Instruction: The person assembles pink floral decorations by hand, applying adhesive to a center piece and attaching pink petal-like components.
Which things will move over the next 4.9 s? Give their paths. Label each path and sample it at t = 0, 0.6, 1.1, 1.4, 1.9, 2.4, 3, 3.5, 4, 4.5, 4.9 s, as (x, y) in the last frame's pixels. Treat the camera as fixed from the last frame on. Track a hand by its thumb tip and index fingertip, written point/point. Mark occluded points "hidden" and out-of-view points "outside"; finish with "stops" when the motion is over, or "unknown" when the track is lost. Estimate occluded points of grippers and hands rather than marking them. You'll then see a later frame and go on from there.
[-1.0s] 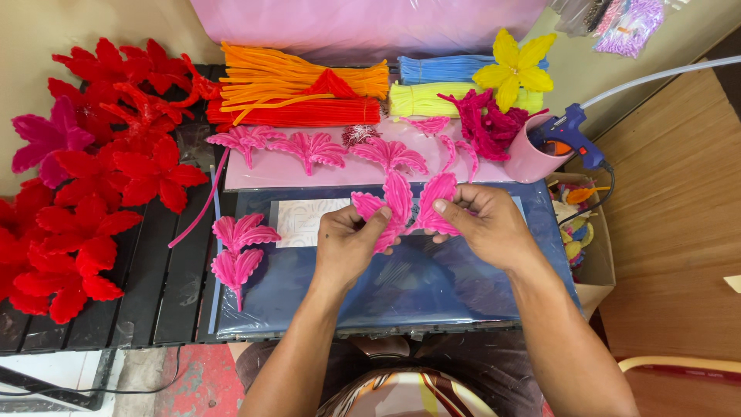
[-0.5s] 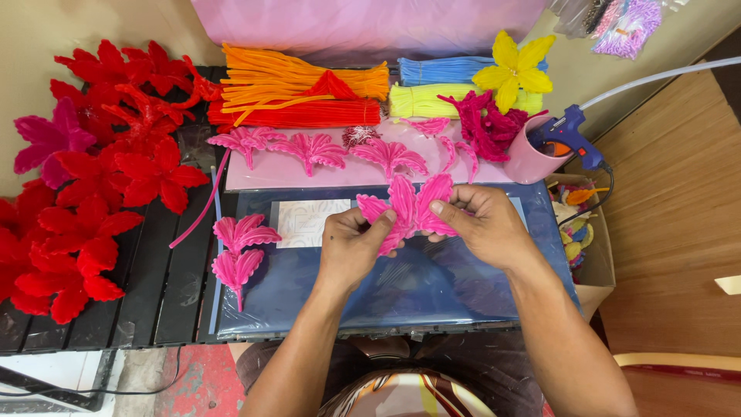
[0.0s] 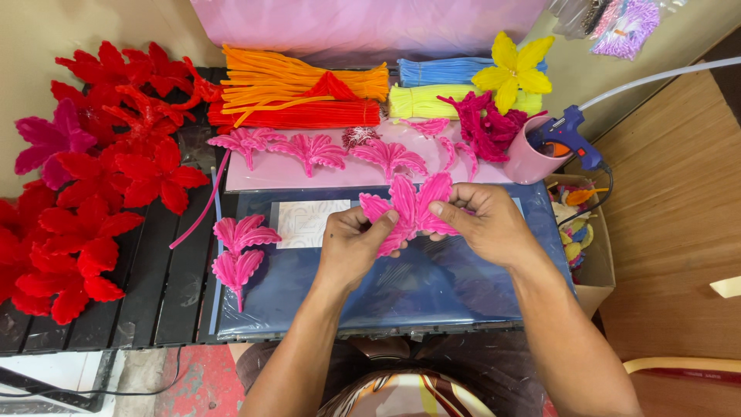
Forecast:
left hand: (396, 213)/(399, 225) (400, 210)/(402, 223) (400, 209)/(402, 222) (404, 206)/(405, 222) (407, 217)/(408, 230) (406, 225)/(408, 233) (410, 228)/(405, 232) (413, 226)/(407, 232) (417, 225)/(408, 233) (410, 215)/(401, 222) (418, 221)/(411, 226)
right hand: (429, 206)/(429, 216) (432, 206)/(432, 213) (430, 205)/(431, 211) (429, 210)/(429, 215) (433, 212)/(434, 218) (431, 214)/(432, 219) (430, 209)/(431, 216) (434, 207)/(438, 215) (432, 213)/(431, 210) (426, 221)/(427, 219) (434, 224)/(431, 218)

